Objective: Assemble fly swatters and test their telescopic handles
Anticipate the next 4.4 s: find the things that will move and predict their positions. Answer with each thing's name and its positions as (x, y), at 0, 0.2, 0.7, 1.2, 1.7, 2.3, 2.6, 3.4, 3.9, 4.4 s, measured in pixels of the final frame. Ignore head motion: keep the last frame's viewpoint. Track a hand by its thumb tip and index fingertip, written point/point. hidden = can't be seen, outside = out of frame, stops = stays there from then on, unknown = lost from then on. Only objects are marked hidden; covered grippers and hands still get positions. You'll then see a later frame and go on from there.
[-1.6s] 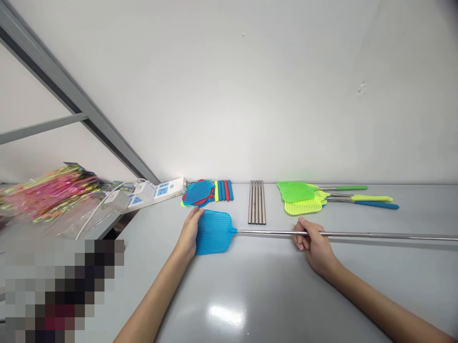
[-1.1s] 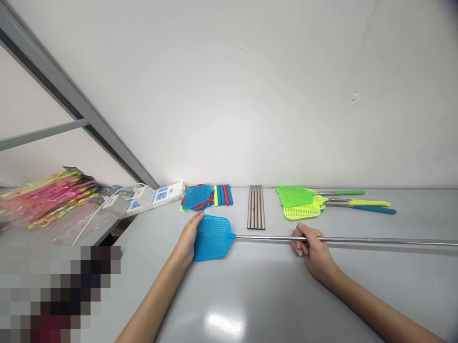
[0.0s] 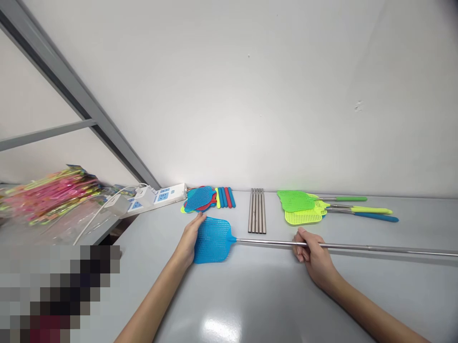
blue fly swatter with telescopic metal handle: (286, 243) (286, 243) (288, 242) (290, 243) (291, 243) (289, 248) (292, 252) (292, 249) (292, 247) (289, 245)
left hand: (208, 215)/(209, 217) (208, 215)/(209, 217) (212, 217)/(214, 219) (214, 219)/(214, 224) (214, 219)/(212, 228) (214, 226)/(211, 238) (218, 229)/(215, 243) (222, 224)/(218, 235) (214, 218)/(211, 222) (208, 217)/(209, 224)
right hand: (299, 229)/(302, 252) (298, 228)/(302, 250) (302, 227)/(304, 251) (304, 227)/(307, 252) (305, 228)/(309, 253) (306, 230)/(314, 255) (301, 234)/(310, 260) (300, 232)/(311, 258) (313, 231)/(323, 257) (317, 228)/(322, 252)

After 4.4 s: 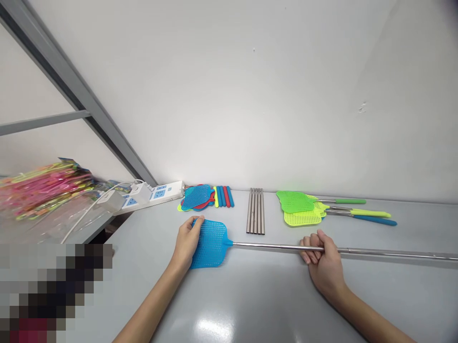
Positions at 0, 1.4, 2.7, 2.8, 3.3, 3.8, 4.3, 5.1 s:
blue fly swatter with telescopic metal handle: (288, 247) (297, 255) (296, 251) (294, 250) (293, 246) (293, 247) (294, 248) (292, 242)
left hand: (206, 217)/(206, 223) (219, 228)/(218, 237) (217, 223)/(216, 232) (215, 223)/(215, 230) (230, 233)/(229, 223) (244, 251)/(249, 250) stops
right hand: (317, 231)/(321, 255) (328, 237)/(329, 261) (317, 232)/(318, 256) (316, 232)/(317, 255) (310, 231)/(313, 254) (305, 231)/(309, 255) (303, 231)/(306, 254) (298, 225)/(299, 235)

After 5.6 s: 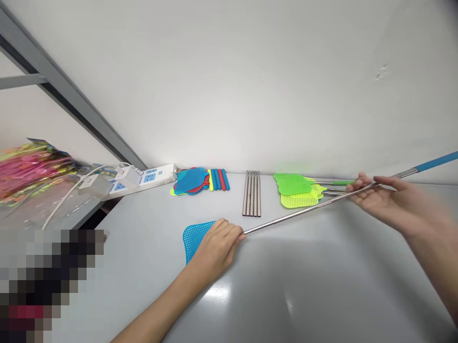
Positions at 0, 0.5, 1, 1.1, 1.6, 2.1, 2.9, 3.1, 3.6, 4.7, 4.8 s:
blue fly swatter with telescopic metal handle: (293, 215) (304, 227) (304, 231) (303, 234) (298, 240) (287, 250) (295, 252) (293, 251) (293, 250) (288, 227) (289, 226)
left hand: (240, 237)/(240, 241) (249, 253)/(250, 263) (246, 261)/(249, 273) (247, 262)/(249, 275) (252, 264)/(252, 276) (257, 264)/(254, 277) (262, 269)/(258, 282) (261, 267)/(257, 280) (253, 255)/(252, 268) (237, 234)/(233, 243) (238, 233)/(234, 243)
right hand: (368, 186)/(365, 175) (358, 191)/(372, 195) (348, 195)/(362, 215) (345, 198)/(359, 218) (327, 210)/(338, 230) (309, 222)/(316, 243) (293, 233)/(297, 255) (291, 231)/(294, 252) (295, 231)/(294, 249) (322, 213)/(327, 218) (323, 212)/(328, 217)

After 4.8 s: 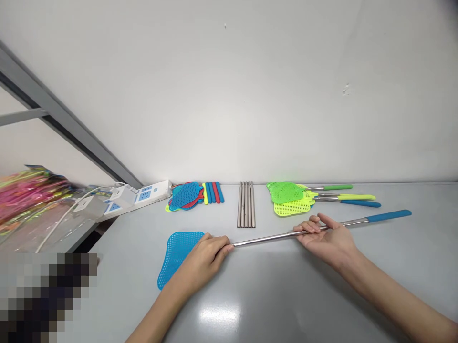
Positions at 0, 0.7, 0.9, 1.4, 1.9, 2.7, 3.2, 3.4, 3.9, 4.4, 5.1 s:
blue fly swatter with telescopic metal handle: (283, 235) (282, 221) (279, 218) (285, 259) (283, 285) (283, 284) (277, 260) (278, 258) (278, 268) (279, 269) (278, 276)
left hand: (233, 247)/(230, 258) (229, 247)/(225, 253) (227, 245)/(223, 252) (243, 266)/(236, 275) (250, 283)/(239, 295) (259, 288)/(249, 294) (237, 261)/(236, 265) (231, 255)/(233, 263) (244, 269)/(237, 280) (244, 268)/(240, 281) (247, 275)/(246, 287)
right hand: (315, 218)/(321, 223) (356, 192)/(358, 183) unknown

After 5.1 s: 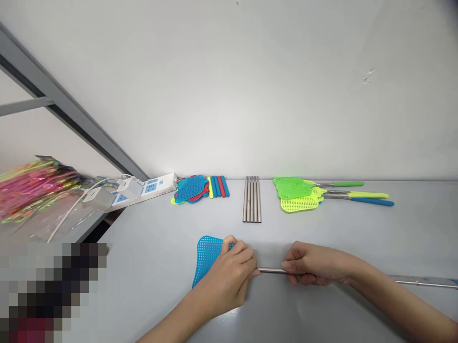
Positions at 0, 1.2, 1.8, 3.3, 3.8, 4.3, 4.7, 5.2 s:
blue fly swatter with telescopic metal handle: (285, 272) (297, 229) (298, 233) (299, 242) (296, 237) (298, 230) (303, 232) (302, 234)
left hand: (253, 269)/(251, 280) (218, 219)/(215, 202) (219, 217)/(217, 220) (222, 221)/(218, 226) (215, 212)/(212, 217) (208, 214)/(216, 217) (216, 219)/(225, 221) (221, 221)/(228, 223)
right hand: (281, 267)/(295, 287) (314, 233)/(336, 240) (313, 235)/(322, 250) (310, 244)/(315, 259) (310, 243)/(309, 253) (324, 234)/(336, 244) (327, 238)/(340, 245) (320, 236)/(335, 247)

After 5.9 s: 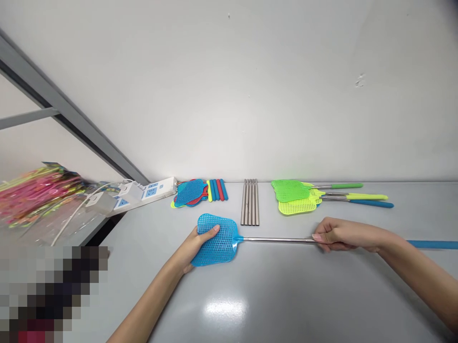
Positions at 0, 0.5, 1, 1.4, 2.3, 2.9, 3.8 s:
blue fly swatter with telescopic metal handle: (301, 240) (299, 244) (298, 250) (297, 251) (300, 256) (302, 257) (305, 256)
left hand: (221, 226)/(223, 226) (220, 228)/(219, 225) (218, 231)/(219, 226) (219, 231)/(218, 226) (224, 236)/(224, 232) (232, 239)/(234, 236) (235, 237)/(237, 237)
right hand: (314, 239)/(332, 254) (306, 243)/(325, 258) (306, 251)/(323, 261) (307, 257)/(322, 260) (307, 260)/(319, 260) (310, 263)/(320, 258) (301, 254)/(317, 267)

